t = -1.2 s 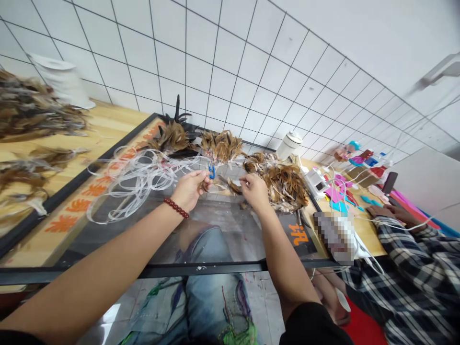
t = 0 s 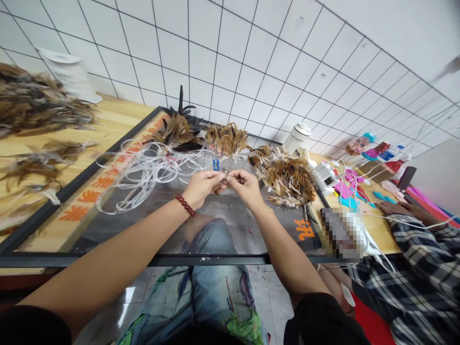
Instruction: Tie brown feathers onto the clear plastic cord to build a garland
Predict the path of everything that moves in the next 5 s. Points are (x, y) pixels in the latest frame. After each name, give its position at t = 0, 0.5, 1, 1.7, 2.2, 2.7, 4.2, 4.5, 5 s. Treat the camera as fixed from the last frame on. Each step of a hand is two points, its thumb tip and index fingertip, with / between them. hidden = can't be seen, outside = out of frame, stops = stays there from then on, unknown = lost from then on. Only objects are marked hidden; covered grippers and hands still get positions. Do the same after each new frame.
right hand: (226, 178)/(227, 178) (229, 175)/(230, 178) (230, 175)/(231, 178) (230, 177)/(227, 175) (236, 173)/(234, 175) (239, 188)/(236, 189) (232, 179)/(230, 181) (242, 185)/(241, 185) (243, 177)/(240, 178)

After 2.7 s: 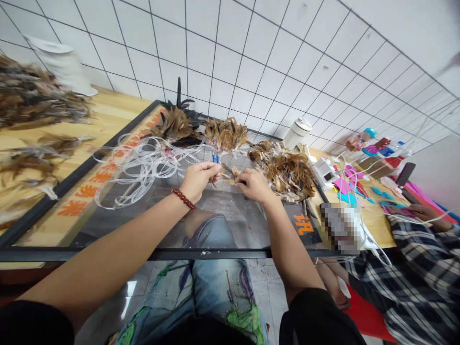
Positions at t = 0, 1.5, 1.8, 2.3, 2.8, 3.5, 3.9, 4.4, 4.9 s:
small bunch of brown feathers: (217, 172) (225, 179) (221, 175) (220, 173) (223, 172) (224, 177) (227, 179) (216, 170) (215, 169)
left hand: (225, 167)/(221, 171) (234, 178)/(232, 180) (230, 171)/(226, 175) (226, 168)/(224, 172) (227, 171)/(227, 175) (231, 175)/(229, 176) (234, 179)/(232, 183) (223, 166)/(221, 167) (222, 165)/(220, 167)
right hand: (239, 184)/(236, 185) (232, 174)/(230, 177) (242, 180)/(240, 181) (243, 173)/(240, 174) (243, 170)/(237, 166) (231, 175)/(230, 178) (233, 173)/(230, 176) (236, 184)/(235, 185) (247, 174)/(243, 169)

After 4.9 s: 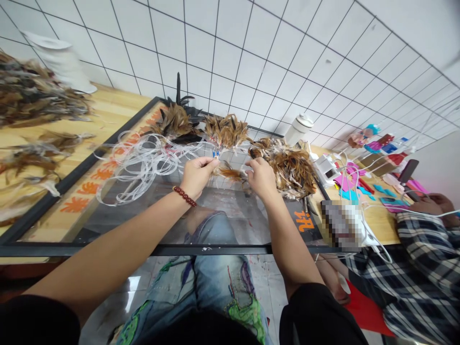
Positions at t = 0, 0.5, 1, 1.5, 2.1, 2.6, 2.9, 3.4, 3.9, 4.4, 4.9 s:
small bunch of brown feathers: (215, 166) (215, 167) (225, 179) (224, 173) (221, 174) (223, 180) (223, 179) (220, 174) (219, 176) (219, 172) (219, 171)
left hand: (221, 162)/(219, 164) (221, 162)/(219, 164) (231, 179)/(232, 181) (228, 172)/(227, 174) (227, 165)/(224, 168) (234, 175)/(230, 179) (233, 175)/(229, 179) (231, 167)/(225, 172) (230, 167)/(228, 169) (228, 164)/(226, 166) (226, 164)/(224, 169)
right hand: (247, 171)/(243, 166) (250, 181)/(245, 178) (235, 176)/(232, 175) (235, 165)/(234, 166) (239, 169)/(235, 173) (236, 169)/(230, 172) (230, 171)/(229, 174) (253, 199)/(254, 197) (236, 161)/(239, 162) (225, 168)/(228, 169) (223, 167)/(219, 175)

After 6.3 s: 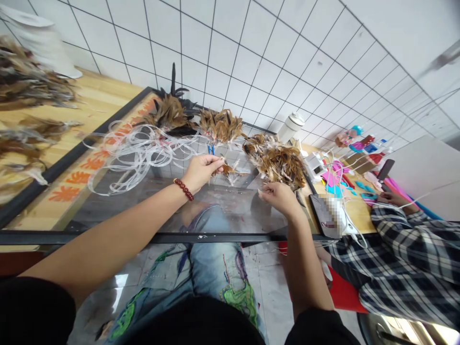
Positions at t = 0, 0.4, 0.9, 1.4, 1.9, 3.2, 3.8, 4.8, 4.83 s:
pale tan feather: (262, 194) (231, 163) hidden hidden hidden hidden hidden hidden hidden
left hand: (228, 161)/(225, 165) (229, 161)/(226, 164) (221, 154)/(220, 158) (226, 158)/(222, 165) (229, 167)/(225, 173) (229, 166)/(225, 171) (227, 165)/(223, 174) stops
right hand: (262, 195)/(262, 195) (234, 164)/(236, 165) (216, 158)/(224, 160) (222, 158)/(220, 152) (224, 159)/(226, 163) (228, 158)/(227, 161) (226, 159)/(223, 157) (225, 158)/(223, 163) (225, 159)/(225, 163)

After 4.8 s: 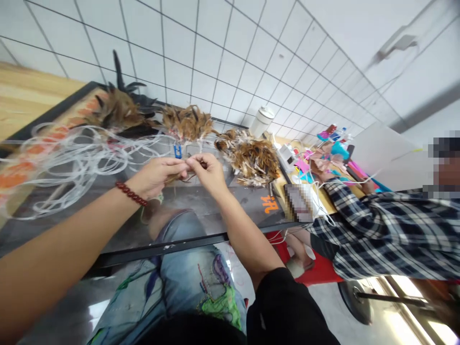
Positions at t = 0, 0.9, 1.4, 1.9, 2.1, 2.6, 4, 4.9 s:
small bunch of brown feathers: (183, 171) (171, 167) (182, 164) (187, 168) (191, 176) (194, 180) (187, 173) (190, 181)
loose brown feather tuft: hidden (196, 166) (194, 167) (198, 164) hidden hidden (207, 177) hidden
left hand: (191, 166)/(187, 169) (182, 156)/(180, 159) (187, 159)/(187, 160) (193, 164)/(194, 166) (197, 167)/(196, 170) (200, 174)/(199, 176) (189, 166)/(189, 169) (202, 170)/(198, 176)
right hand: (190, 159)/(191, 163) (211, 171)/(211, 170) (204, 176)/(201, 173) (205, 168)/(205, 161) (206, 167)/(202, 161) (203, 168)/(203, 171) (214, 162)/(215, 164) (202, 169)/(202, 172)

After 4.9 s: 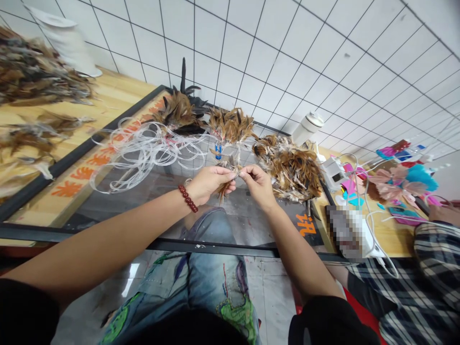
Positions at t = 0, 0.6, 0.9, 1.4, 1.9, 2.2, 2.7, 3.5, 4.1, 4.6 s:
small bunch of brown feathers: (227, 183) (226, 180) (227, 180) (228, 180) (228, 180) (229, 180) (227, 184) (228, 188) (218, 176) (217, 172)
left hand: (241, 174)/(236, 180) (237, 171)/(235, 173) (237, 173)/(237, 174) (235, 172)/(237, 174) (239, 173)/(237, 177) (240, 174)/(238, 177) (241, 174)/(237, 176) (241, 183)/(239, 187) (227, 163)/(231, 166) (225, 160)/(227, 163)
right hand: (241, 173)/(239, 175) (239, 175)/(239, 169) (243, 171)/(240, 170) (236, 178)/(241, 166) (240, 173)/(241, 169) (242, 173)/(239, 173) (240, 174)/(238, 178) (240, 175)/(235, 176) (249, 169)/(247, 167) (249, 172)/(244, 171)

